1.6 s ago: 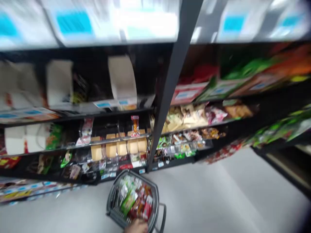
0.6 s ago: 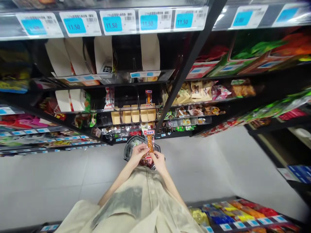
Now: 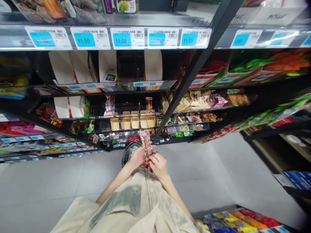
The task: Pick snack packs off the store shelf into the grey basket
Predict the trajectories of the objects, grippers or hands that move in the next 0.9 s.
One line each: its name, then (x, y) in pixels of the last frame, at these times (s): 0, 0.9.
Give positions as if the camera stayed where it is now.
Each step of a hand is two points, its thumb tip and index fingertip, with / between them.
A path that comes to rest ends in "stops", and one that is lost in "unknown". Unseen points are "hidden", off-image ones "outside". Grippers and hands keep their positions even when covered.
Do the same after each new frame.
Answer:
orange snack pack with red ends: (147, 147) (147, 131)
left hand: (146, 146)/(151, 144) (148, 139)/(145, 130)
right hand: (151, 158)/(147, 159) (153, 154)/(153, 153)

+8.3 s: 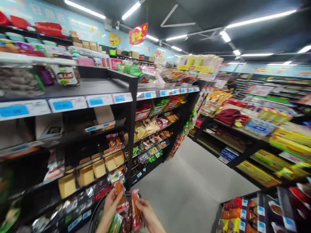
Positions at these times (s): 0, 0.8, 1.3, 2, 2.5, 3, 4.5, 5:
orange snack pack with red ends: (119, 190) (113, 201) (108, 207) (117, 202) (115, 210) (110, 215) (109, 144) (109, 144)
orange snack pack with red ends: (137, 208) (137, 188) (135, 194) hidden hidden hidden (151, 209) (150, 204)
left hand: (123, 192)/(120, 192) (114, 196)/(115, 191) (110, 199)/(116, 192) (116, 205)/(114, 195) (115, 204)/(111, 195) (107, 202)/(107, 204) (114, 140)/(111, 140) (118, 138)/(115, 139)
right hand: (136, 200)/(135, 200) (136, 185)/(134, 185) (134, 194)/(131, 191) (120, 213)/(123, 208) (116, 219)/(116, 219) (115, 226)/(116, 223) (150, 214)/(149, 214) unknown

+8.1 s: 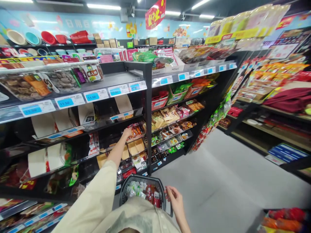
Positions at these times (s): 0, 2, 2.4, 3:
right hand: (167, 188)/(165, 190) (165, 219)/(163, 212) (154, 224)/(154, 214) (153, 211)/(155, 206)

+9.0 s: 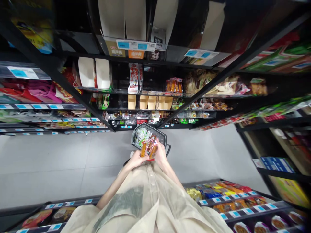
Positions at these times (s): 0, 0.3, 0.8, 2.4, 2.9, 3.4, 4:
orange snack pack with red ends: (154, 150) (147, 149) (147, 147) (184, 86) hidden hidden hidden
orange snack pack with red ends: (143, 150) (139, 150) (138, 147) (136, 145) (145, 141) (154, 137) (136, 141)
left hand: (149, 157)/(148, 159) (146, 155)/(147, 152) (144, 149)/(146, 146) (140, 149)/(139, 145) unknown
right hand: (157, 138)/(152, 146) (153, 143)/(147, 141) (147, 146)/(152, 142) (182, 89)/(184, 90) (166, 113)/(166, 112) unknown

